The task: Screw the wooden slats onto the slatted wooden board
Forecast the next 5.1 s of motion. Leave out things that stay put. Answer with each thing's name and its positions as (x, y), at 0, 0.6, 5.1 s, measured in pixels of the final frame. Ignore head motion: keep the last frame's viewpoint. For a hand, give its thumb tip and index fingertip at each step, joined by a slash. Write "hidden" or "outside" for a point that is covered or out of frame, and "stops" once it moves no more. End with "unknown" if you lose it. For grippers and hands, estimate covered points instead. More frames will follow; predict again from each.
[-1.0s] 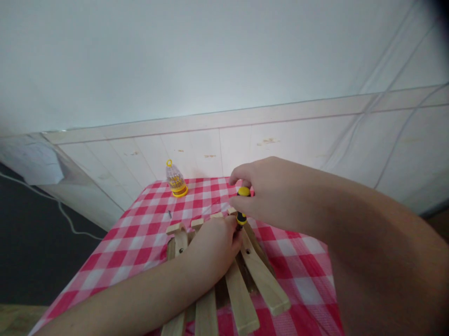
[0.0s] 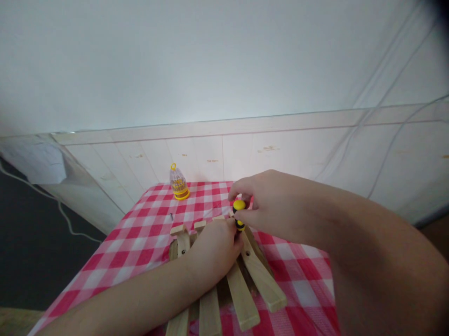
right hand: (243, 206)/(242, 207) (249, 198)/(246, 206) unknown

